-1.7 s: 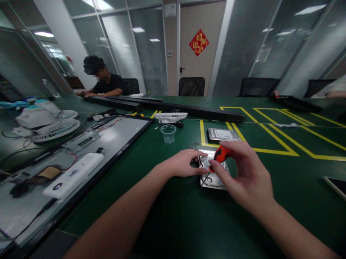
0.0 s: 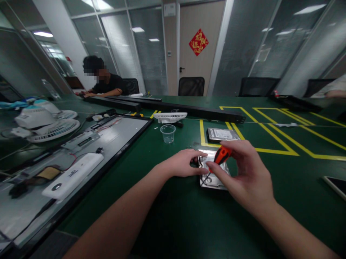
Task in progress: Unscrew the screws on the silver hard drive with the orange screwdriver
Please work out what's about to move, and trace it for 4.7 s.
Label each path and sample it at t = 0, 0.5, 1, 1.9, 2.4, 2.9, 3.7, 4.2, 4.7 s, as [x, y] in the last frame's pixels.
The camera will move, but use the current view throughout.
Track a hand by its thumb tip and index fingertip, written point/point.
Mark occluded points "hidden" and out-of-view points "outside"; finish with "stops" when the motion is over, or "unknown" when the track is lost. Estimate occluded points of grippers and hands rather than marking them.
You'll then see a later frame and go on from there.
right hand: [212, 163]/[218, 144] [217, 165]/[219, 144] [212, 164]/[216, 144] [212, 163]/[216, 143] [213, 167]/[216, 144] [212, 165]/[219, 139] [209, 166]/[212, 144] [213, 170]/[213, 146] [210, 167]/[214, 143]

